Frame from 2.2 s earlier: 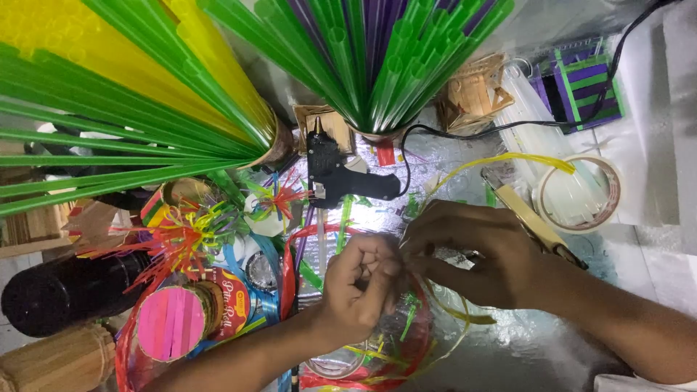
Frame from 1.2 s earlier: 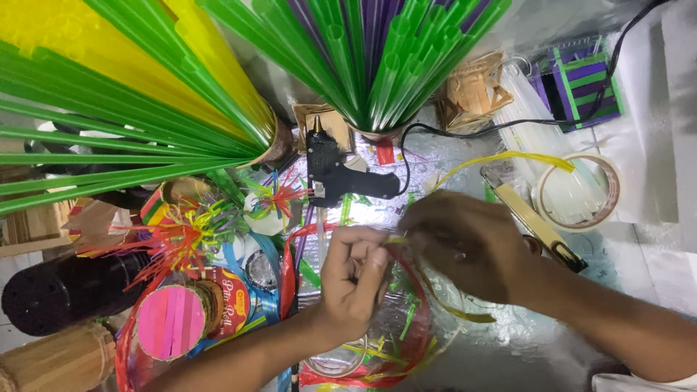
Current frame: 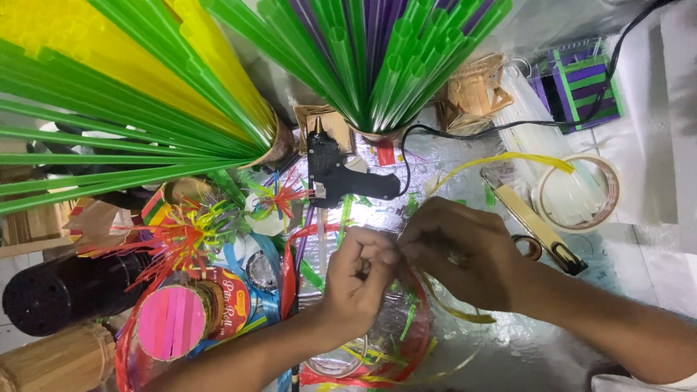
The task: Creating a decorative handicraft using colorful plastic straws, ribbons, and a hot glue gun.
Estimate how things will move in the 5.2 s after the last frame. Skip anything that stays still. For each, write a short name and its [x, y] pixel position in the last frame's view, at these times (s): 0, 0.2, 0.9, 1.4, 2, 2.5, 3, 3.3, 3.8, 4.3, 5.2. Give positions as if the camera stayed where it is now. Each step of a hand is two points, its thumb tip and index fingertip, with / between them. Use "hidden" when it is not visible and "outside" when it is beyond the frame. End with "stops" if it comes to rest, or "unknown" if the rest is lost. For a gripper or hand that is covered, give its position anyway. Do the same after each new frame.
yellow plastic ribbon strip: [476, 316] [466, 325] [468, 321] [471, 298] [475, 304] [479, 307] [482, 305] [485, 310] [492, 310] [497, 314] [489, 315]
thin metal wire: [399, 236] [400, 238] [403, 241] [398, 237] [398, 239] [404, 240] [409, 245] [412, 248] [402, 244] [405, 249] [410, 260]
left hand: [389, 253]/[393, 256] [386, 254]/[391, 267] [389, 258]/[397, 281] [392, 250]/[402, 270] [394, 255]/[400, 274] [401, 258]/[421, 271] [399, 256]/[404, 276] [411, 283]/[403, 293] [397, 257]/[408, 276] [408, 265]/[408, 281] [412, 294]/[408, 324]
right hand: [410, 246]/[406, 242] [409, 249]/[405, 248] [406, 255]/[403, 253] [410, 251]/[397, 243] [408, 257]/[396, 245] [412, 255]/[403, 248] [416, 254]/[397, 241] [418, 266]/[406, 261] [417, 255]/[411, 247] [423, 252]/[419, 250] [418, 274]/[405, 277]

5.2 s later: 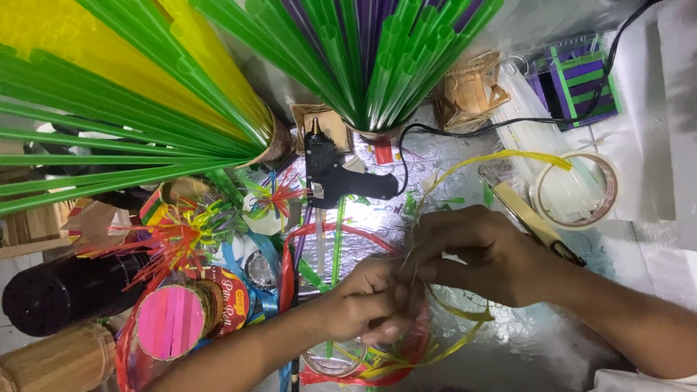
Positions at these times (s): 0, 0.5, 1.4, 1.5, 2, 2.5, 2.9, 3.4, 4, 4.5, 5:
yellow plastic ribbon strip: [486, 313] [499, 315] [498, 313] [497, 314] [501, 328] [503, 312] [502, 322] [500, 321] [490, 306] [478, 309] [474, 310]
left hand: [408, 292]/[405, 322] [400, 256]/[410, 260] [411, 264]/[410, 266] [416, 269]/[411, 254] [401, 253]/[400, 255] [397, 251]/[406, 254] [395, 250]/[398, 257] [397, 255]/[396, 256] [398, 252]/[403, 261] [391, 250]/[397, 254] [401, 251]/[396, 248]
right hand: [415, 273]/[401, 276] [418, 245]/[414, 246] [418, 253]/[425, 255] [418, 249]/[424, 247] [411, 263]/[406, 268] [408, 268]/[412, 271] [406, 269]/[406, 266] [411, 268]/[406, 266] [410, 269]/[407, 269] [406, 264]/[402, 260] [405, 260]/[402, 258]

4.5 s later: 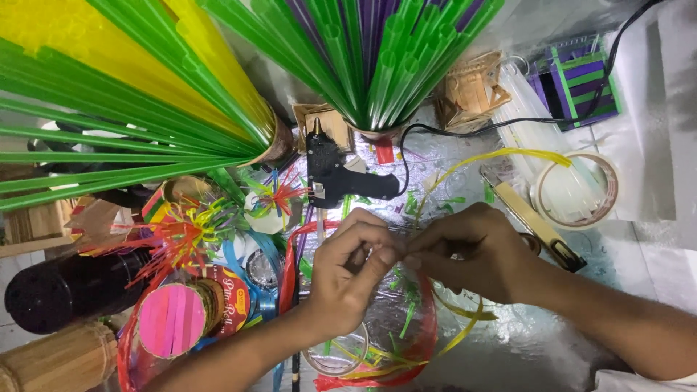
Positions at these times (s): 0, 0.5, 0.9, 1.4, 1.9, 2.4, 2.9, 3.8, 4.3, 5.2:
yellow plastic ribbon strip: [479, 307] [475, 308] [479, 301] [469, 308] [468, 301] [469, 299] [462, 304] [455, 306] [449, 304] [455, 295]
left hand: [392, 248]/[398, 252] [402, 249]/[397, 246] [393, 249]/[402, 254] [392, 240]/[395, 246] [394, 242]/[397, 231] [394, 251]/[397, 260] [388, 244]/[395, 256] [406, 267]/[408, 274] [395, 261]/[405, 269] [399, 252]/[407, 259]
right hand: [407, 263]/[403, 258] [406, 258]/[403, 257] [410, 264]/[403, 267] [409, 255]/[403, 251] [409, 255]/[404, 250] [411, 268]/[399, 263] [406, 266]/[400, 258] [411, 277]/[412, 283] [406, 277]/[411, 282] [408, 273]/[394, 268]

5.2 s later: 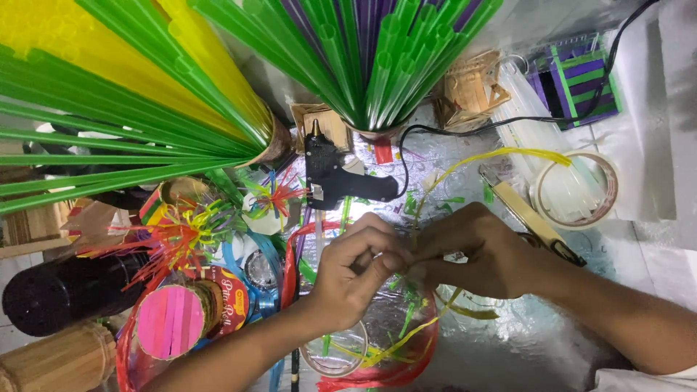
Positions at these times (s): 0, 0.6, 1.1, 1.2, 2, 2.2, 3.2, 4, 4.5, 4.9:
yellow plastic ribbon strip: [454, 296] [452, 296] [458, 294] [457, 294] [454, 290] [454, 289] [451, 290] [443, 286] [433, 301] [453, 291]
left hand: [398, 253]/[406, 260] [396, 255]/[409, 266] [392, 247]/[398, 257] [391, 247]/[399, 260] [397, 254]/[406, 264] [393, 247]/[403, 239] [394, 246]/[397, 252] [396, 246]/[399, 255] [394, 248]/[398, 254] [396, 248]/[395, 225]
right hand: [407, 275]/[393, 269] [404, 272]/[404, 284] [405, 265]/[388, 263] [405, 267]/[388, 261] [406, 271]/[398, 277] [406, 259]/[402, 257] [407, 264]/[390, 259] [407, 263]/[389, 262] [412, 257]/[399, 272] [421, 249]/[425, 271]

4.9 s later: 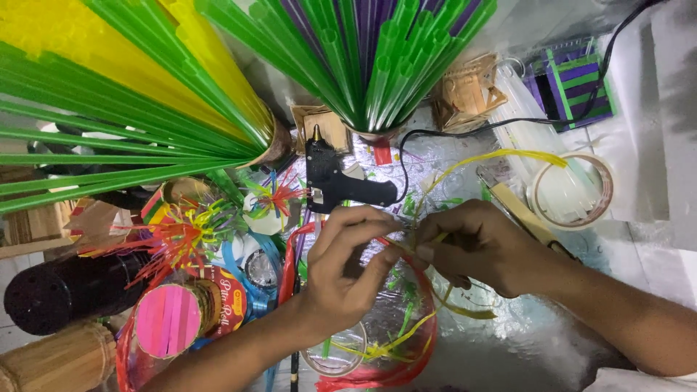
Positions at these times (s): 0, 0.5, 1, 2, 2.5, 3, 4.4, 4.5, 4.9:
yellow plastic ribbon strip: [449, 290] [452, 300] [427, 306] [416, 245] [426, 243] [411, 254] [373, 222] [402, 255] [410, 212]
thin metal wire: [394, 243] [408, 243] [422, 242] [390, 260] hidden hidden [433, 255] [442, 263] [428, 249]
left hand: [392, 247]/[392, 225] [405, 257]/[412, 259] [395, 249]/[398, 237] [403, 254]/[402, 249] [403, 261]/[411, 265] [380, 240]/[389, 240] [380, 266]/[381, 263] [382, 264]/[382, 265] [376, 255]/[379, 254]
right hand: [417, 248]/[422, 270] [420, 254]/[427, 287] [404, 265]/[409, 250] [421, 272]/[418, 281] [465, 238]/[427, 225] [423, 279]/[422, 280] [434, 250]/[417, 229] [424, 265]/[423, 250] [403, 256]/[405, 246]

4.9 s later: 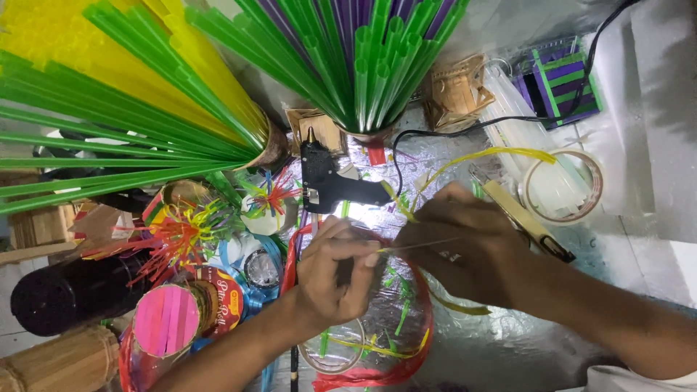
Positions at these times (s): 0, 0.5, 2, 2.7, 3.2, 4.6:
yellow plastic ribbon strip: [403, 209] [450, 223] [442, 240] [367, 192] [398, 233] [403, 199]
thin metal wire: [420, 245] [391, 227] hidden [417, 228] [378, 272] [430, 232]
left hand: [371, 252]/[373, 251] [377, 237]/[385, 219] [395, 247]/[398, 251] [387, 245]/[386, 249] [393, 283]/[385, 286] [392, 243]/[395, 239]
right hand: [397, 252]/[398, 242] [405, 251]/[406, 246] [459, 227]/[490, 258] [459, 248]/[447, 251] [422, 289]/[394, 281] [406, 244]/[398, 245]

